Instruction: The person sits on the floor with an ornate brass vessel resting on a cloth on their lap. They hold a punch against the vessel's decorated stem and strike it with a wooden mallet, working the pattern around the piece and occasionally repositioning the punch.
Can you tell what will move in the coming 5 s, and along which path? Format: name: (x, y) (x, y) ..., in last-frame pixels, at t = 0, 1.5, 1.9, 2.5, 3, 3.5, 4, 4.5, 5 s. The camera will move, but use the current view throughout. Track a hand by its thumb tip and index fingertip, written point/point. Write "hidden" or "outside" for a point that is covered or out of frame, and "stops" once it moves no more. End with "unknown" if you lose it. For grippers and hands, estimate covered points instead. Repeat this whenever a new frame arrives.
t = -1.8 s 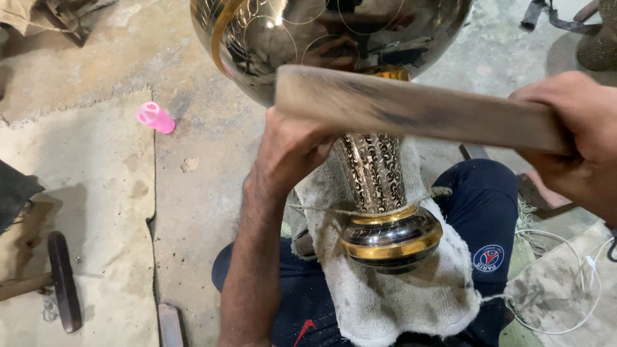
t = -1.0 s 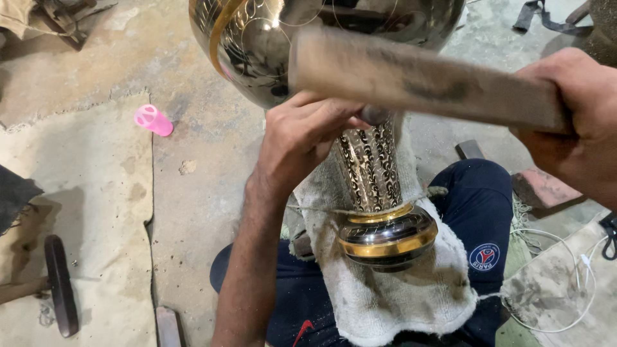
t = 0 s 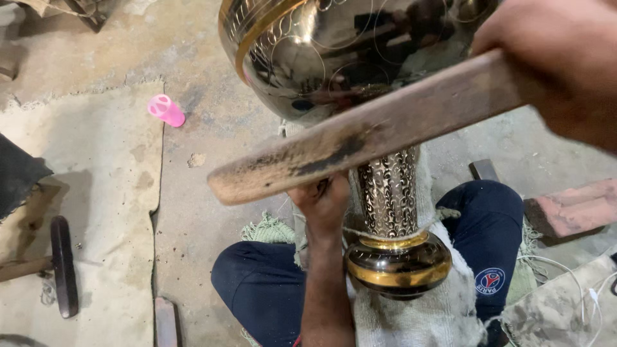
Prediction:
flat wooden mallet: (376, 127) (358, 168) (393, 139) (350, 80) (318, 109) (313, 69) (357, 103) (357, 111) (370, 113)
dark metal punch: hidden (327, 150) (324, 148) (321, 145) (324, 153) (326, 144) (329, 147) (323, 154) (317, 162)
left hand: (349, 143)/(338, 132) (346, 145)/(339, 129) (342, 140)/(334, 128) (345, 144)/(324, 125) (346, 148)/(326, 138) (351, 147)/(334, 126) (348, 146)/(336, 132) (341, 143)/(338, 137) (335, 144)/(322, 133)
right hand: (476, 83)/(463, 70) (506, 102)/(461, 82) (497, 100)/(455, 78) (431, 87)/(391, 65) (393, 93)/(352, 70) (423, 73)/(383, 51) (434, 56)/(371, 39) (449, 77)/(381, 57) (442, 77)/(401, 44)

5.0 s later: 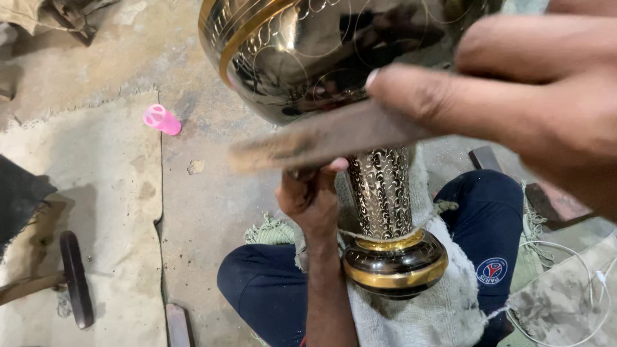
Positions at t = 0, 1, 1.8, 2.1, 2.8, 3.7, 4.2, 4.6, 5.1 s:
flat wooden mallet: (342, 133) (588, 98) (433, 98) (435, 122) (446, 116) (580, 83) (582, 150) (587, 152) (574, 142)
dark metal punch: (304, 173) (453, 128) (433, 140) hidden hidden (482, 126) (491, 129) (496, 132) (491, 135)
left hand: (320, 154)/(307, 145) (449, 143)/(459, 106) (413, 144)/(431, 121) (404, 152)/(415, 144) (407, 146)/(411, 143) (452, 137)/(496, 104) (455, 141)/(501, 105) (452, 140)/(510, 106) (447, 136)/(503, 110)
right hand: (411, 94)/(367, 63) (540, 167)/(577, 121) (530, 123)/(538, 93) (529, 121)/(532, 105) (524, 96)/(519, 111) (523, 145)/(536, 138) (530, 150)/(543, 154) (536, 145)/(547, 145) (528, 149)/(540, 143)

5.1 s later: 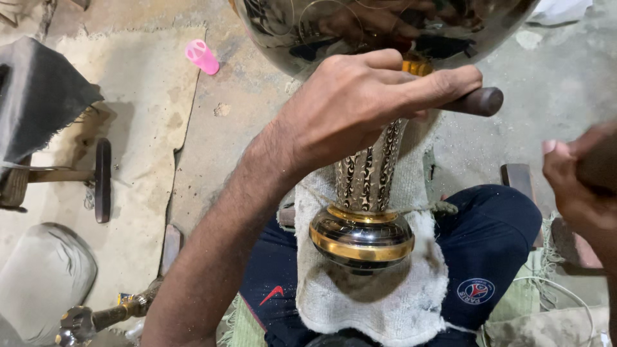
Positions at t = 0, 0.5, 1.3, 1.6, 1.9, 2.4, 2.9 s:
flat wooden mallet: (600, 159) (552, 94) (598, 159) outside (596, 85) outside (580, 88)
dark metal punch: (463, 102) (460, 102) (422, 50) (443, 90) (463, 103) (463, 97) (462, 97)
left hand: (421, 98)/(477, 69) (415, 89)/(468, 71) (410, 99)/(426, 51) (421, 112)/(448, 72) (432, 115)/(474, 76) (435, 110)/(460, 73) (430, 109)/(464, 72)
right hand: (541, 155)/(560, 153) (547, 147)/(557, 154) (546, 155)/(565, 141) (574, 147)/(591, 145) (566, 141)/(572, 139) (586, 115)/(543, 129) (577, 135)/(584, 126)

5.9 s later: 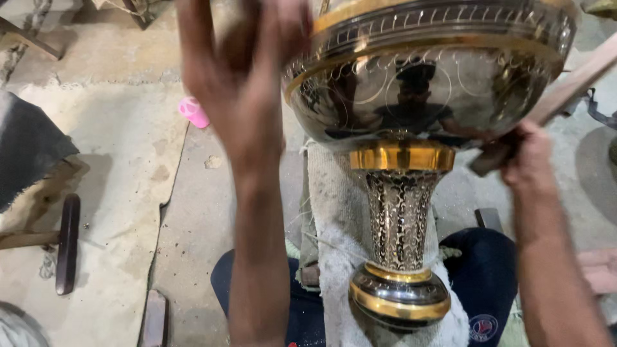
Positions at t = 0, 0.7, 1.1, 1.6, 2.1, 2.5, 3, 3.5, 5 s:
flat wooden mallet: (557, 96) (527, 120) (424, 192) (373, 200) (349, 224) (422, 198) (398, 197) (398, 162) (426, 183)
dark metal punch: (241, 34) (360, 185) (361, 185) (363, 184) (364, 183) hidden hidden hidden hidden
left hand: outside (369, 183)/(369, 168) (373, 181)/(366, 175) (378, 183)/(382, 170) (384, 198)/(379, 174) (387, 188)/(383, 171) (378, 178)/(376, 164) (384, 177)/(383, 163) (374, 178)/(366, 164)
right hand: (507, 74)/(489, 72) (551, 227)/(561, 195) (533, 238)/(541, 197) (498, 227)/(498, 192) (531, 230)/(518, 196) (562, 229)/(526, 183) (573, 212)/(537, 179) (537, 199)/(535, 175) (538, 189)/(517, 167)

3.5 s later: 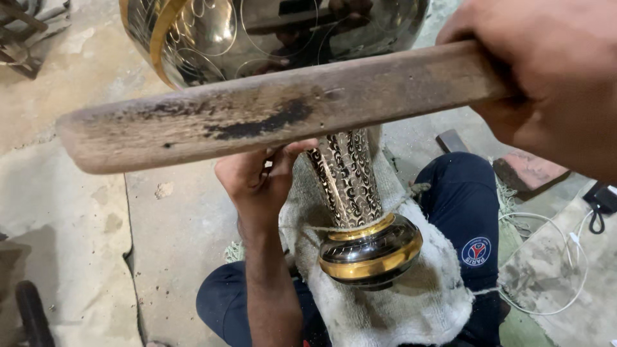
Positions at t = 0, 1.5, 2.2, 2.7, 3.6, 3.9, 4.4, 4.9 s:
flat wooden mallet: (294, 106) (323, 115) (292, 160) (538, 82) (542, 125) (434, 122) (537, 157) (458, 139)
dark metal punch: hidden hidden hidden (327, 99) (354, 125) (341, 132) (351, 133) (363, 135)
left hand: (296, 132)/(283, 116) (296, 139)/(279, 127) (296, 131)/(262, 111) (324, 120)/(324, 76) (335, 139)/(347, 106) (334, 139)/(347, 106) (333, 141)/(352, 107) (324, 137)/(355, 110)
right hand: (454, 88)/(439, 59) (445, 71)/(409, 52) (451, 107)/(433, 75) (482, 139)/(498, 120) (450, 153)/(453, 152) (468, 164)/(480, 153) (475, 164)/(486, 161) (458, 151)/(472, 159)

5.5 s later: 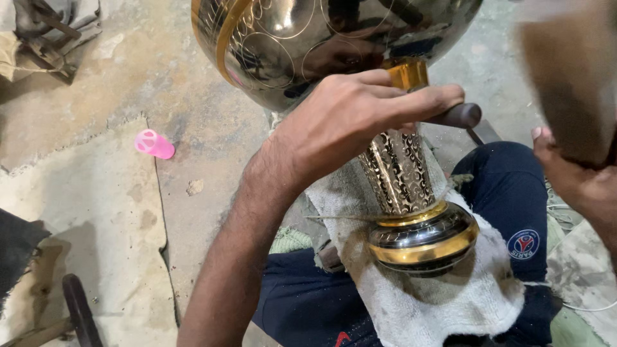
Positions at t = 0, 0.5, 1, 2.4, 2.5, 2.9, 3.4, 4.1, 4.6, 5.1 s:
flat wooden mallet: (574, 82) (518, 102) (555, 64) (409, 133) (436, 105) (395, 153) (379, 158) (427, 96) (452, 58) (423, 105)
dark metal punch: (448, 116) (447, 118) (374, 102) hidden hidden (371, 116) (368, 116) (391, 107) (411, 100) hidden
left hand: (404, 103)/(462, 85) (398, 109)/(448, 90) (397, 107)/(375, 76) (409, 129)/(378, 102) (400, 121)/(377, 98) (393, 130)/(381, 105) (386, 133)/(368, 103) (386, 116)/(382, 104) (406, 99)/(413, 77) (380, 115)/(381, 110)
right hand: (516, 118)/(528, 134) (520, 151)/(523, 143) (465, 145)/(474, 132) (550, 81)/(508, 32) (542, 66)/(481, 33) (546, 100)/(505, 73) (541, 62)/(481, 47) (496, 76)/(470, 40) (605, 37)/(572, 11) (593, 50)/(566, 17)

